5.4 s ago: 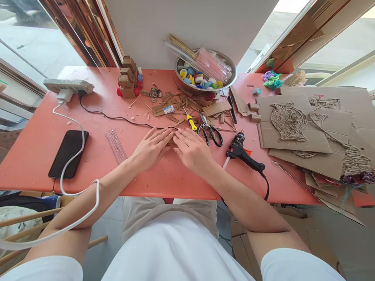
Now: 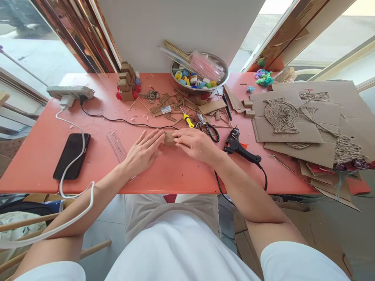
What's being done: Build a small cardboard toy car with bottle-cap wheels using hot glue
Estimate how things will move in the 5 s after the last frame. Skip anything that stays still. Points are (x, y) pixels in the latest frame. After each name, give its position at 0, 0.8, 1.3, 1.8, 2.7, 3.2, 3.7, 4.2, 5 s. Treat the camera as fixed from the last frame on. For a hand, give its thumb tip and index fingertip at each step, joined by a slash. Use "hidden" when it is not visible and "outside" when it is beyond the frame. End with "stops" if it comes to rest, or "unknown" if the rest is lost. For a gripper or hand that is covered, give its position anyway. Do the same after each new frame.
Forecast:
left hand: (154, 150)/(165, 135) (160, 142)/(163, 126) (162, 142)/(169, 132) (173, 140)/(165, 127) (171, 144)/(169, 133) (168, 143)/(168, 133) (166, 141)/(163, 142) (166, 139)/(163, 143) (167, 136)/(167, 134)
right hand: (174, 143)/(170, 147) (178, 134)/(172, 132) (179, 135)/(172, 126) (176, 141)/(171, 128) (174, 141)/(165, 139) (176, 140)/(165, 140) (175, 139)/(169, 143) (192, 123)/(187, 122) unknown

